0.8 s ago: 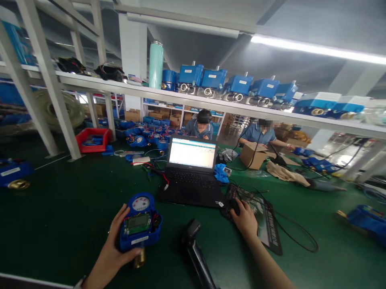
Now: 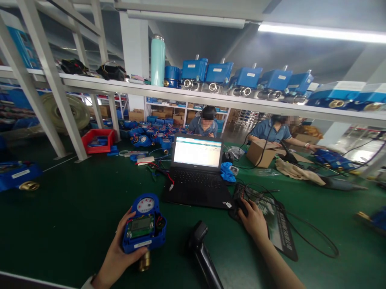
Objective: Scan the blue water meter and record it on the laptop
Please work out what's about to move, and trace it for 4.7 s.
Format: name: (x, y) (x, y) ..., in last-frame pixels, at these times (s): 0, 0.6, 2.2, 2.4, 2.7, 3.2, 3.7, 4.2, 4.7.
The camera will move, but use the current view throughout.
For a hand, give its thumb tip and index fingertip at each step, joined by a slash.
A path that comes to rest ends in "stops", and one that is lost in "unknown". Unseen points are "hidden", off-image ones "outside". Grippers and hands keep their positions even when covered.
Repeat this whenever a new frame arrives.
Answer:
black handheld barcode scanner: (204, 257) (204, 257) outside outside outside (204, 262) (206, 266) stops
black wired computer mouse: (242, 206) (242, 207) (245, 215) (245, 215) (245, 215) (245, 215) (243, 208) stops
left hand: (146, 240)/(133, 215) (146, 240)/(134, 214) (147, 248)/(136, 214) (147, 248)/(136, 214) (147, 248)/(137, 214) (146, 241)/(135, 212) stops
right hand: (241, 208)/(242, 200) (241, 208)/(242, 200) outside/(184, 282) unknown

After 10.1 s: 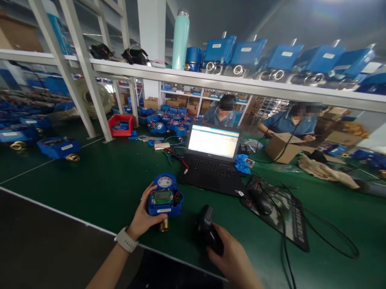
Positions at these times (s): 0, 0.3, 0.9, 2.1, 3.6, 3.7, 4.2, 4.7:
black handheld barcode scanner: (210, 234) (188, 261) (208, 233) (215, 235) stops
right hand: (212, 254)/(207, 228) (198, 285)/(187, 262) (210, 247)/(208, 226) (256, 197)/(260, 191) (256, 198)/(260, 191) (255, 198)/(259, 191) (254, 198)/(255, 191) (254, 198)/(255, 191)

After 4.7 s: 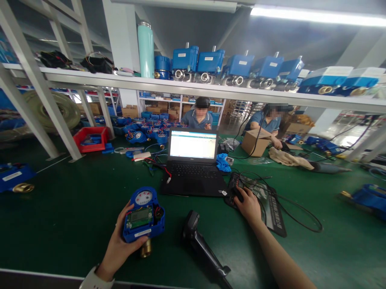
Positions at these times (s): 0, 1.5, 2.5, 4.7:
left hand: (147, 230)/(133, 207) (146, 230)/(132, 206) (146, 230)/(131, 206) (101, 274)/(69, 200)

